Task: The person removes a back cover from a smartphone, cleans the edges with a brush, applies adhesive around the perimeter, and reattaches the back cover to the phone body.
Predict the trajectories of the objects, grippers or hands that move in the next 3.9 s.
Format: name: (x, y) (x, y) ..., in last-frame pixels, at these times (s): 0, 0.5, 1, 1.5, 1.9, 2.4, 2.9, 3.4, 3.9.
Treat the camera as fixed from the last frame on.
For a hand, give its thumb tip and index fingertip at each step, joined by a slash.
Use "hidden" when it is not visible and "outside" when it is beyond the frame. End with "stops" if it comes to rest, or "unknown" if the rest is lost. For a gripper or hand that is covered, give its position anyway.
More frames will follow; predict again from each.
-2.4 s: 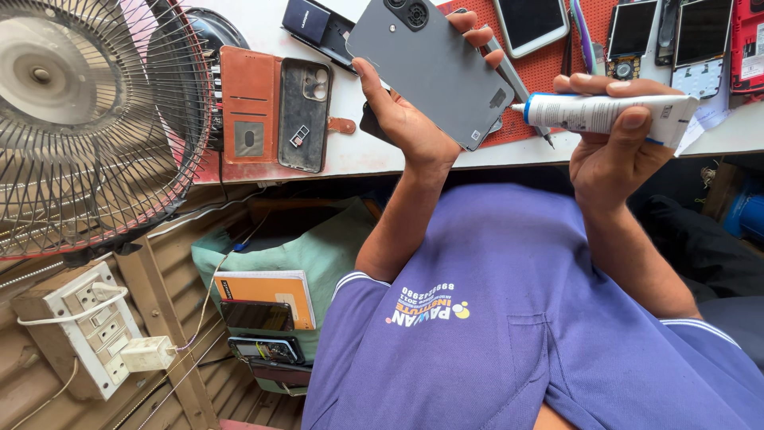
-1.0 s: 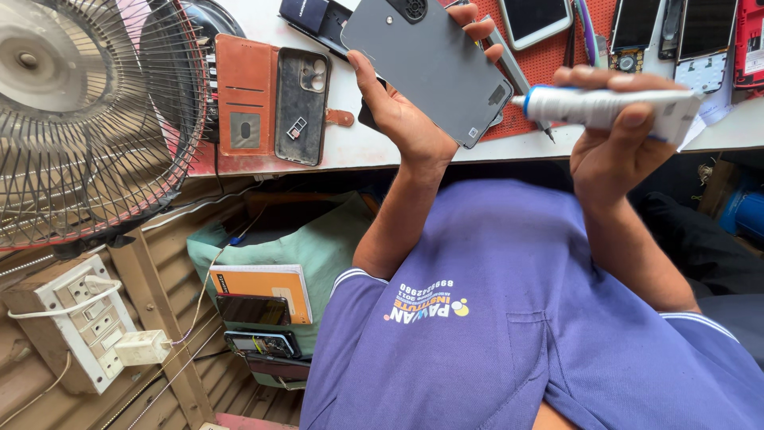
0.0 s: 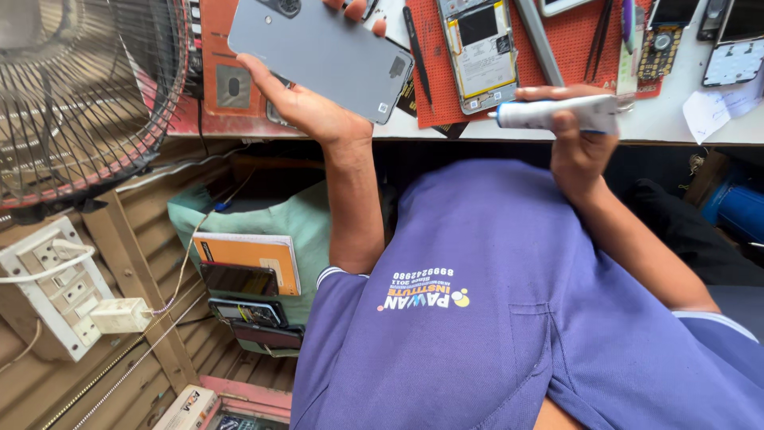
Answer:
grey phone back cover: (320, 50) (322, 65) (323, 63) (323, 57) (339, 57) (505, 122) (502, 112) (516, 108) (521, 110)
white and blue glue tube: (559, 115) (522, 100) (537, 110) (578, 98) (607, 77) (700, 57) (651, 53) outside outside
left hand: (240, 58)/outside (250, 77)/(290, 11) (248, 74)/(291, 7) (247, 67)/outside (265, 53)/(347, 6) (505, 147)/(517, 73) (499, 137)/(497, 59) (513, 134)/(507, 53) (519, 136)/(511, 53)
right hand: (565, 114)/(563, 93) (522, 103)/(520, 84) (536, 113)/(537, 93) (580, 99)/(579, 81) (619, 73)/(607, 57) (725, 67)/(702, 38) (679, 46)/(662, 22) outside outside

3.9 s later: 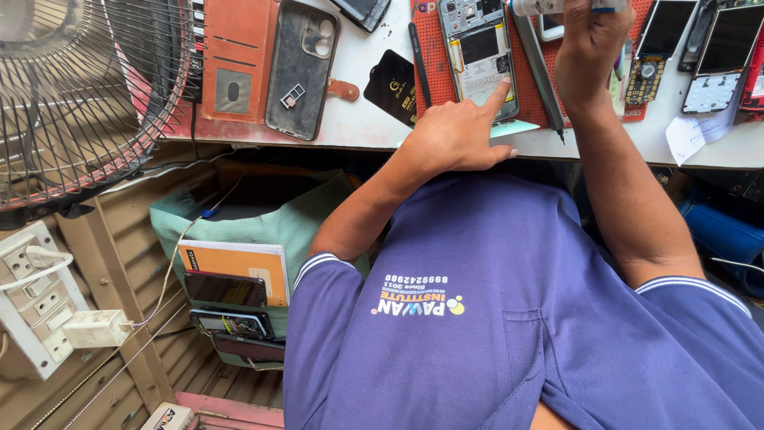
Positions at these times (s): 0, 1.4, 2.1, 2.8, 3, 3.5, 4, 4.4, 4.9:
grey phone back cover: (511, 128) (508, 125) (508, 125) (510, 125) (512, 123) (422, 95) (485, 105) (486, 102) (476, 86)
white and blue glue tube: (566, 5) (571, 44) (574, 77) (596, 91) (601, 2) (644, 41) (597, 94) (591, 96) (564, 128)
left hand: (509, 152)/(503, 73) (505, 150)/(500, 69) (507, 150)/(500, 69) (507, 153)/(501, 70) (509, 149)/(502, 68) (341, 60)/(453, 43) (430, 83)/(519, 94) (436, 84)/(518, 92) (425, 71)/(498, 53)
right hand: outside/(563, 2) (576, 38)/(559, 28) (578, 70)/(574, 55) (604, 93)/(597, 78) outside (694, 40)/(673, 11) (613, 114)/(620, 59) (609, 117)/(609, 66) (585, 141)/(579, 95)

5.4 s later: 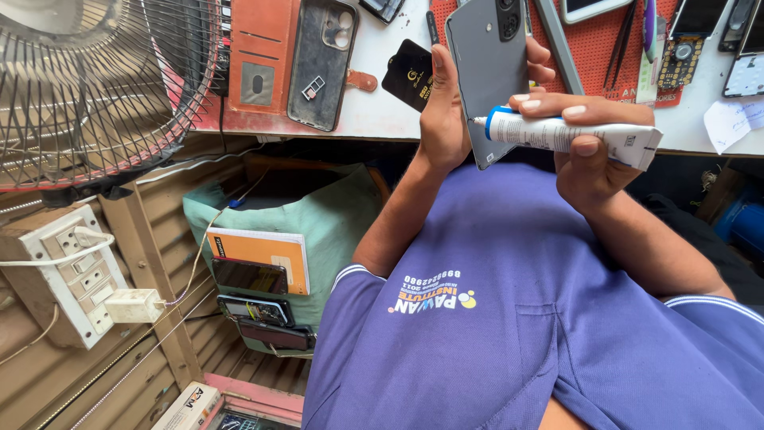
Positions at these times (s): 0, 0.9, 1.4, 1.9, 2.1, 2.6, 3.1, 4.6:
grey phone back cover: (489, 78) (475, 73) (518, 119) (515, 118) (514, 117) (515, 114) (513, 113) (492, 100)
white and blue glue tube: (571, 135) (586, 163) (638, 93) (659, 89) (669, 88) (694, 79) (706, 73) (675, 116)
left hand: (428, 54)/(526, 54) (407, 44)/(509, 31) (465, 86)/(557, 105) (461, 88)/(555, 99) (458, 89)/(556, 100) (458, 88)/(557, 94) (454, 89)/(555, 92) (429, 79)/(523, 72)
right hand: (588, 149)/(574, 113) (603, 170)/(585, 138) (651, 117)/(660, 59) (669, 112)/(684, 55) (679, 109)/(694, 56) (713, 95)/(725, 47) (731, 91)/(740, 45) (691, 135)/(698, 87)

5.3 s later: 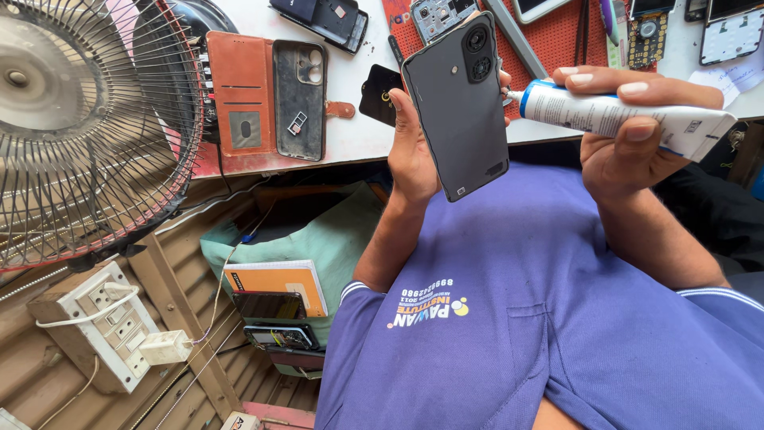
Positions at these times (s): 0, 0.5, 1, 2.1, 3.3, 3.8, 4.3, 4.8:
grey phone back cover: (456, 107) (455, 109) (450, 107) (433, 98) (383, 138) (341, 138) (341, 131) (341, 127)
white and blue glue tube: (623, 119) (615, 134) (611, 148) (604, 169) (420, 121) (373, 111) (370, 99) (372, 97)
small white tube cap: hidden hidden hidden hidden hidden hidden outside (433, 91)
left hand: (391, 97)/(473, 67) (389, 98)/(472, 70) (384, 96)/(468, 68) (358, 80)/(452, 57) (323, 119)/(376, 79) (276, 136)/(325, 80) (277, 134)/(303, 77) (277, 130)/(303, 75)
right hand: (638, 131)/(639, 89) (630, 149)/(631, 106) (624, 162)/(629, 120) (621, 183)/(621, 142) (582, 34)/(575, 22) unknown

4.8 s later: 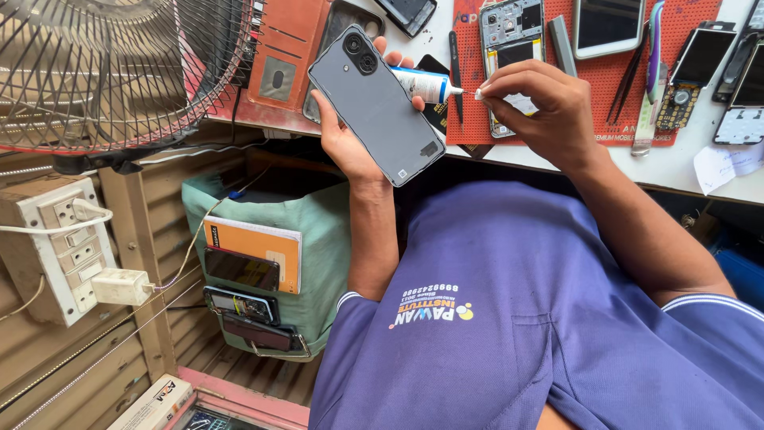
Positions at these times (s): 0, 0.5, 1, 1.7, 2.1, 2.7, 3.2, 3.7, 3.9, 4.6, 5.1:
white and blue glue tube: (415, 84) (415, 86) (414, 85) (415, 85) (414, 86) (414, 84) (414, 85) (414, 85) (414, 85) (416, 84) (431, 85)

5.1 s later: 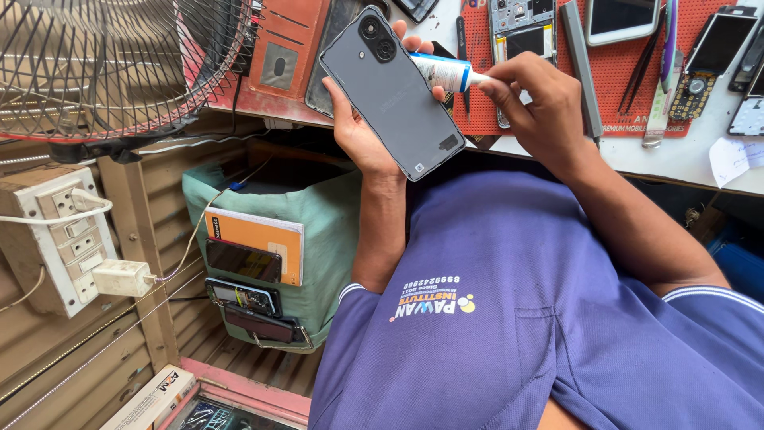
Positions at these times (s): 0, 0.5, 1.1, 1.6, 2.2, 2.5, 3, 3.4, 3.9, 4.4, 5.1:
grey phone back cover: (392, 93) (385, 106) (420, 107) (595, 109) (698, 140) (731, 119) (720, 103) (706, 102) (684, 79) (763, 66) (707, 76)
white and blue glue tube: (436, 72) (428, 81) (432, 62) (423, 61) stops
small white tube cap: (480, 79) (468, 87) (463, 96) (458, 103) stops
opened smartphone body with exposed battery: (524, 43) (524, 43) (524, 43) (524, 43) (506, 45) (492, 65) (499, 66) (489, 75) (560, 92) (570, 56) (587, 62)
left hand: (323, 78)/(382, 26) (322, 86)/(374, 45) (351, 94)/(415, 53) (494, 70)/(525, 41) (516, 78)/(442, 28) (501, 82)/(428, 29) (515, 86)/(441, 30) (507, 97)/(440, 39) (538, 115)/(526, 33) (574, 75)/(539, 15) (603, 82)/(547, 21)
right hand: (485, 82)/(492, 79) (471, 85)/(474, 88) (496, 94)/(457, 109) (676, 137)/(561, 125) outside/(641, 143) outside/(662, 134) outside/(648, 121) outside/(633, 122) (742, 125)/(615, 108) outside/(662, 93) outside/(657, 93)

